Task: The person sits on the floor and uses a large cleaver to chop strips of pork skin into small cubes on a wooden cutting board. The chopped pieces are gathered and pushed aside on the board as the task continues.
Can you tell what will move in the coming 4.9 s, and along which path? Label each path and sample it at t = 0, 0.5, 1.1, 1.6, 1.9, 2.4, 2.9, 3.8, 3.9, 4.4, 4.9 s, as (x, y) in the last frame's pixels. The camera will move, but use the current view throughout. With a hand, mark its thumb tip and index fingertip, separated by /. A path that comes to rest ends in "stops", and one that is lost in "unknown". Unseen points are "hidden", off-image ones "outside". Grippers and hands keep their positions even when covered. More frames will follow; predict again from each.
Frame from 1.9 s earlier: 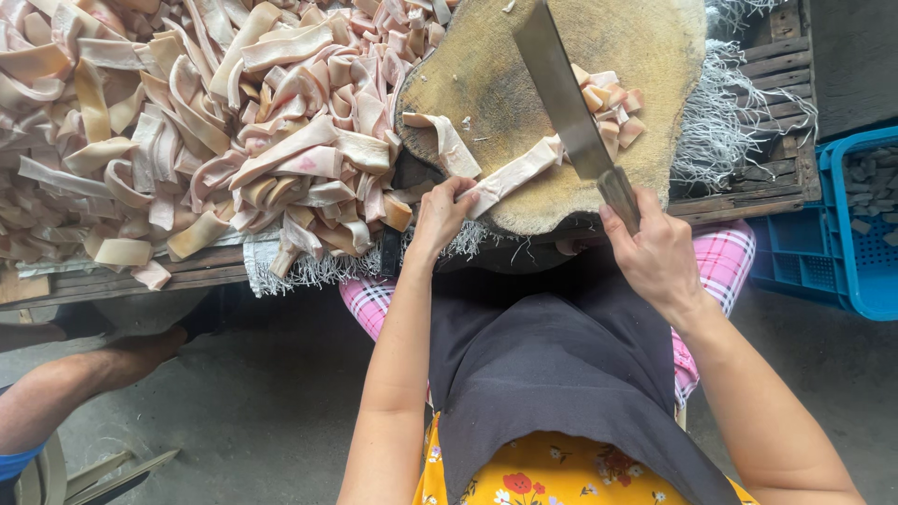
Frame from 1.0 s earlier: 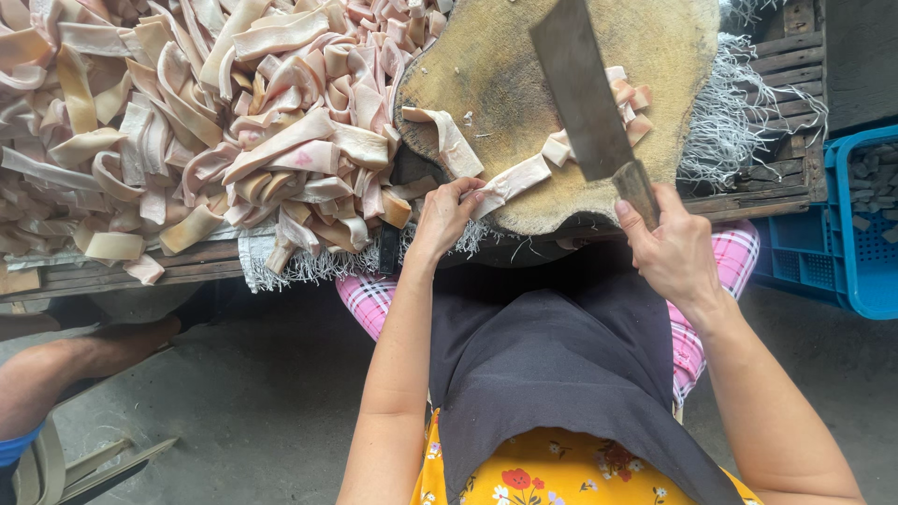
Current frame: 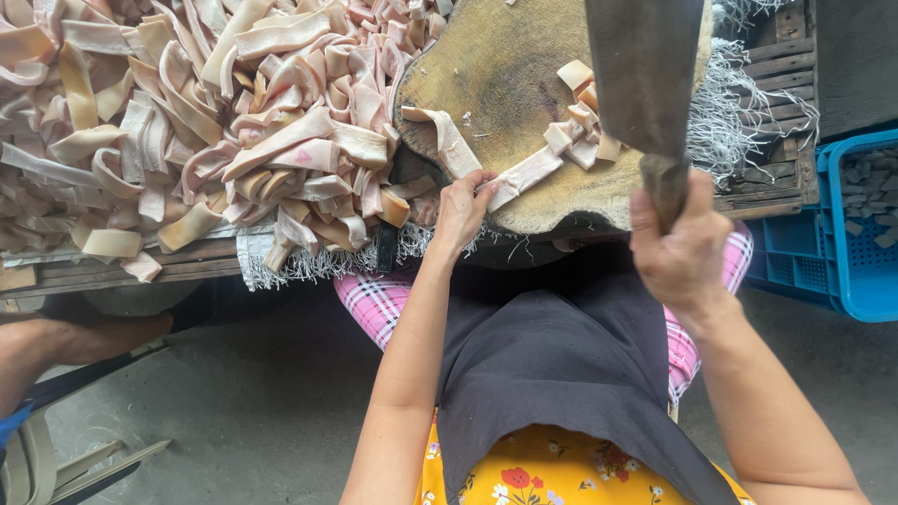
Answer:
large cleaver: (648, 91) (596, 105) (525, 165) (521, 189) (585, 151) (546, 163) (575, 101) (577, 196) (595, 166) (599, 145) (557, 107)
pale pork skin strip: (523, 175) (520, 182) (514, 183) (499, 201) (534, 180) (533, 182) (535, 174) hidden hidden hidden hidden
tapered pork skin strip: (449, 136) (449, 136) (449, 136) (449, 136) (449, 136) (449, 136) (449, 136) (453, 130) (461, 129) (530, 180) (515, 182)
left hand: (495, 183)/(492, 174) (499, 187)/(498, 175) (493, 188)/(490, 178) (492, 188)/(494, 177) (519, 178)/(518, 168) (520, 175)/(515, 169) (506, 171)/(502, 156) (469, 143)/(444, 137) (478, 136)/(458, 132) (509, 181)/(502, 182) (484, 191)/(473, 188)
right hand: (636, 191)/(659, 182) (625, 199)/(645, 188) (564, 247)/(590, 241) (568, 262)/(589, 244) (613, 226)/(631, 222) (580, 240)/(603, 226) (595, 223)/(617, 210) (621, 267)/(638, 249) (630, 246)/(652, 233) (628, 233)/(649, 225) (589, 223)/(610, 203)

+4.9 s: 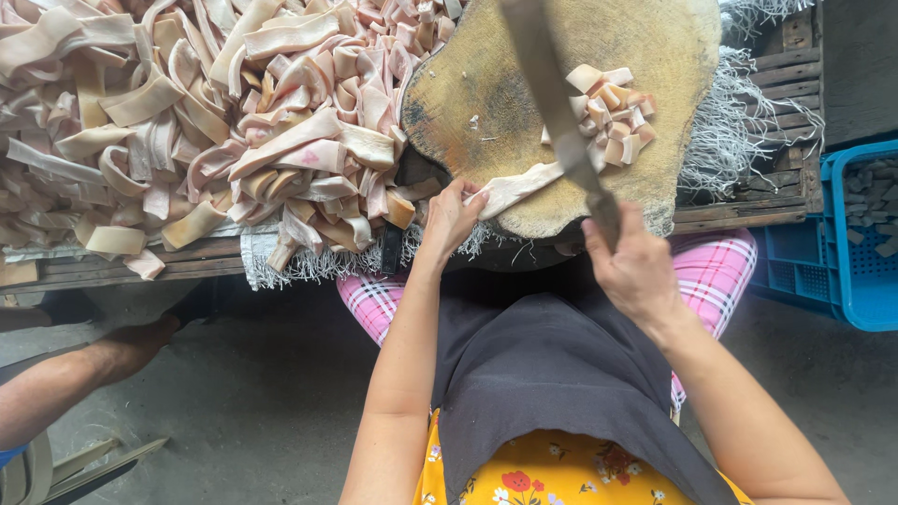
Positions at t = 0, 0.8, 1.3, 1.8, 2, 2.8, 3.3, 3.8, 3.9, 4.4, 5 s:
large cleaver: (558, 112) (544, 166) (533, 172) (592, 102) (523, 183) (532, 166) (683, 109) (651, 58) (656, 46) (585, 163) (614, 153)
pink fatty pork skin strip: hidden hidden hidden hidden hidden hidden hidden hidden hidden (376, 117) (361, 94)
bunch of pork skin cubes: (609, 115) (609, 115) (609, 115) (609, 115) (609, 115) (609, 115) (594, 127) (590, 40) (584, 35) (563, 39) (563, 39)
left hand: (485, 195)/(474, 192) (486, 199)/(478, 191) (496, 189)/(491, 182) (499, 181)/(493, 176) (498, 180)/(491, 175) (513, 182)/(505, 167) (574, 196)/(525, 148) (572, 88)/(531, 29) (545, 82)/(520, 20) (382, 159)/(375, 133) (338, 77)/(339, 59)
right hand: (590, 228)/(610, 208) (584, 236)/(603, 229) (564, 246)/(588, 235) (595, 218)/(615, 207) (563, 257)/(584, 243) (565, 239)/(583, 228) (671, 217)/(695, 216) (642, 157)/(656, 157) (645, 157)/(664, 147) (619, 243)/(637, 226) (630, 239)/(655, 242)

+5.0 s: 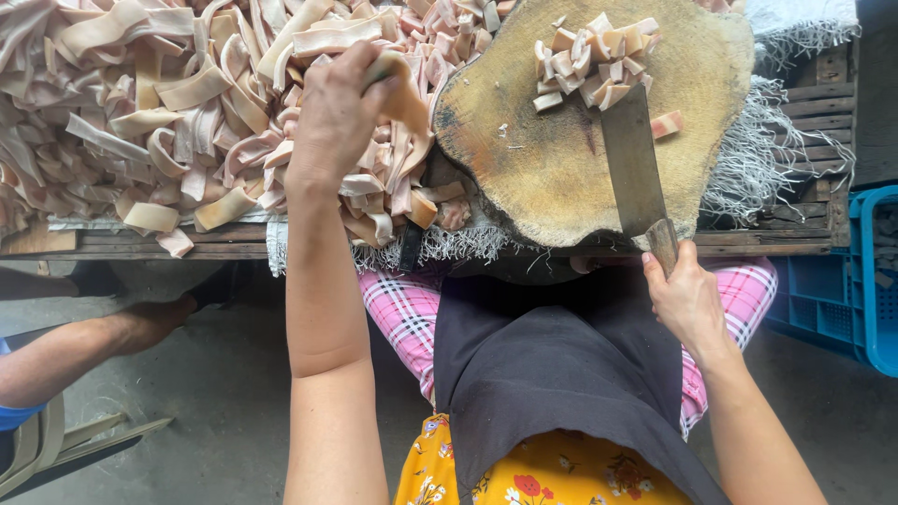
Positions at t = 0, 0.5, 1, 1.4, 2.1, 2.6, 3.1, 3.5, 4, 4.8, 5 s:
large cleaver: (636, 171) (631, 170) (636, 172) (640, 169) (618, 164) (572, 170) (575, 198) (573, 198) (554, 226) (594, 186) (627, 183)
pink fatty pork skin strip: (403, 95) (558, 181) (572, 169) (578, 167) (560, 174) (552, 199) (549, 208) (552, 212) (552, 190) stops
left hand: (384, 79)/(386, 62) (480, 220)/(499, 211) (557, 206)/(536, 172) (546, 171)/(554, 186) (534, 173)/(535, 171) (537, 192)/(535, 185) (540, 191)/(536, 182) (536, 201)/(533, 195) (495, 169)/(499, 167) (457, 220)/(454, 210) (516, 249)/(493, 233)
right hand: (645, 255)/(670, 260) (640, 251)/(664, 249) (643, 250)/(665, 249) (646, 250)/(667, 250) (625, 261)/(630, 255) (580, 249)/(588, 256) (594, 275)/(600, 275) (589, 274)/(595, 276) (583, 303)/(593, 300) (611, 277)/(619, 267) (634, 274)/(650, 265)

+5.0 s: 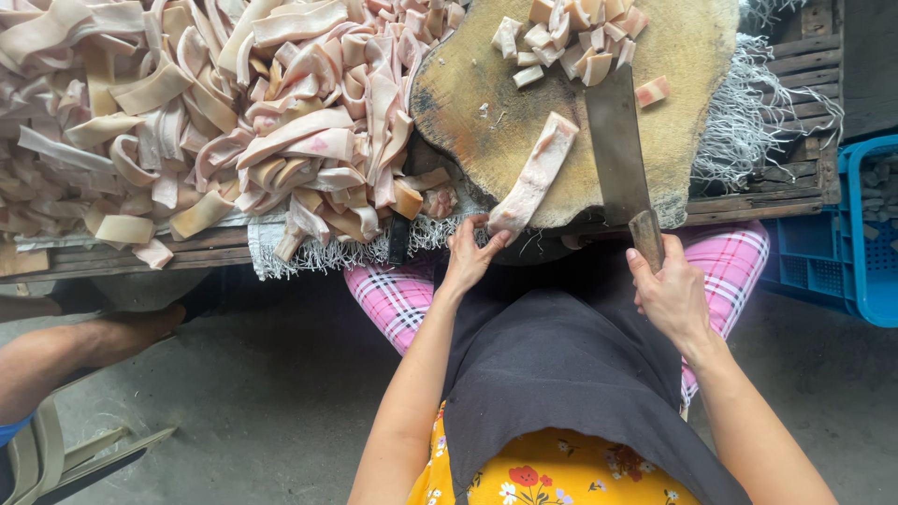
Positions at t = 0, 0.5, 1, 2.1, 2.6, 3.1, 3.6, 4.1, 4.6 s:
large cleaver: (619, 157) (640, 148) (588, 118) (614, 92) (591, 130) (573, 150) (554, 160) (588, 81) (642, 60)
pink fatty pork skin strip: (535, 177) (544, 183) (511, 173) (506, 192) (495, 198) (489, 198) (503, 196) (504, 194) (497, 194)
left hand: (508, 232)/(484, 216) (519, 230)/(510, 213) (480, 192)/(472, 185) (476, 208)/(473, 198) (475, 208)/(473, 198) (477, 204)/(475, 193) (494, 196)/(489, 179) (500, 200)/(494, 186) (494, 202)/(487, 187)
right hand: (630, 252)/(646, 241) (644, 243)/(658, 236) (617, 216)/(636, 199) (642, 202)/(661, 193) (623, 214)/(645, 202) (616, 231)/(629, 227) (590, 241)/(609, 221) (606, 211)/(625, 188) (658, 182)/(677, 171)

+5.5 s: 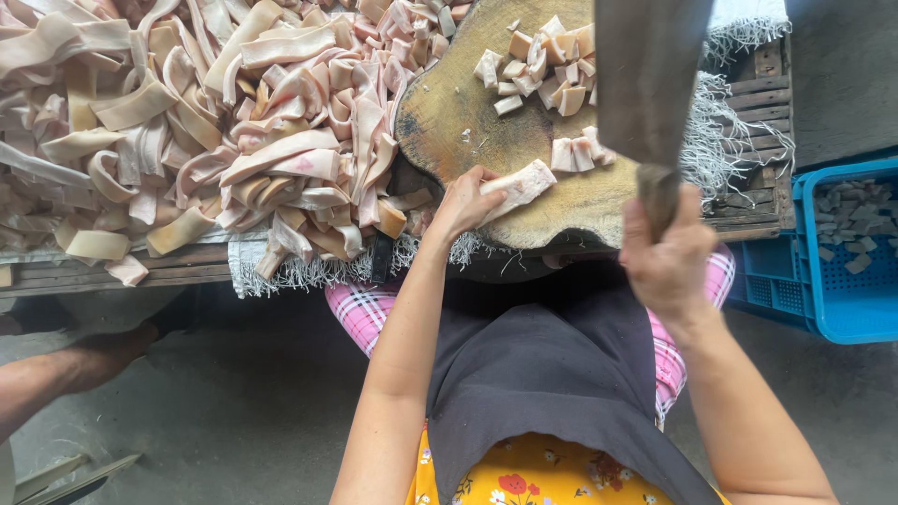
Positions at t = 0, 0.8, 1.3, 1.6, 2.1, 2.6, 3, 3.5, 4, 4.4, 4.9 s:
large cleaver: (650, 91) (539, 170) (566, 106) (556, 168) (537, 171) (613, 92) (563, 147) (549, 174) (527, 176) (565, 91) (519, 175)
pink fatty pork skin strip: (512, 191) (514, 198) (506, 195) (478, 209) (509, 193) stops
left hand: (503, 196)/(493, 179) (506, 194)/(493, 181) (494, 197)/(489, 182) (469, 203)/(466, 186) (495, 195)/(486, 180) (497, 197)/(490, 185) (497, 193)/(490, 180) (498, 194)/(491, 185) (501, 195)/(493, 186) (498, 192)/(492, 176) (508, 195)/(499, 183)
right hand: (630, 209)/(647, 199) (569, 244)/(589, 233) (584, 221)/(606, 205) (592, 242)/(611, 234) (572, 242)/(593, 231) (615, 210)/(633, 203) (598, 232)/(613, 215) (587, 247)/(603, 242) (562, 253)/(583, 238) (591, 222)/(609, 211) (554, 245)/(573, 236)

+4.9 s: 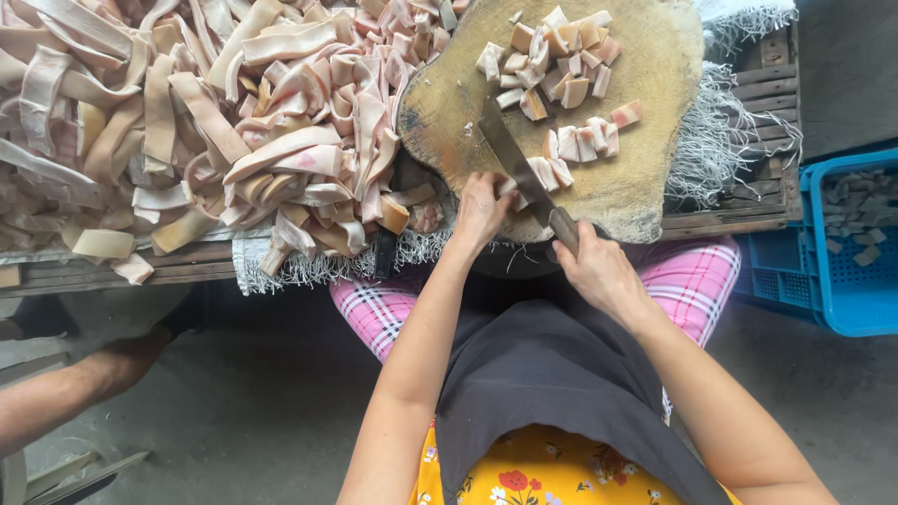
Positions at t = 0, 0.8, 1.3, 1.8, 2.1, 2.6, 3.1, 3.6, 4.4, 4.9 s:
large cleaver: (522, 171) (644, 121) outside outside outside (638, 86) (597, 127) (592, 146) (593, 140) (551, 162)
long pork skin strip: hidden hidden hidden hidden hidden hidden (370, 135) (370, 163) (521, 195) (507, 199)
bunch of pork skin cubes: (550, 62) (567, 49) outside outside hidden hidden hidden hidden hidden hidden
left hand: (512, 192)/(502, 179) (586, 172)/(560, 115) (553, 30)/outside outside (507, 28)/outside outside (374, 158)/(372, 159) (357, 161)/(367, 164) (477, 205)/(474, 201) (469, 206)/(460, 199)
right hand: (557, 241)/(577, 232) (623, 207)/(637, 213) (614, 86)/(634, 86) outside (666, 99)/(688, 86) (640, 183)/(667, 171) (617, 217)/(641, 204) (612, 228)/(633, 226) (609, 224)/(624, 217) (582, 234)/(604, 225)

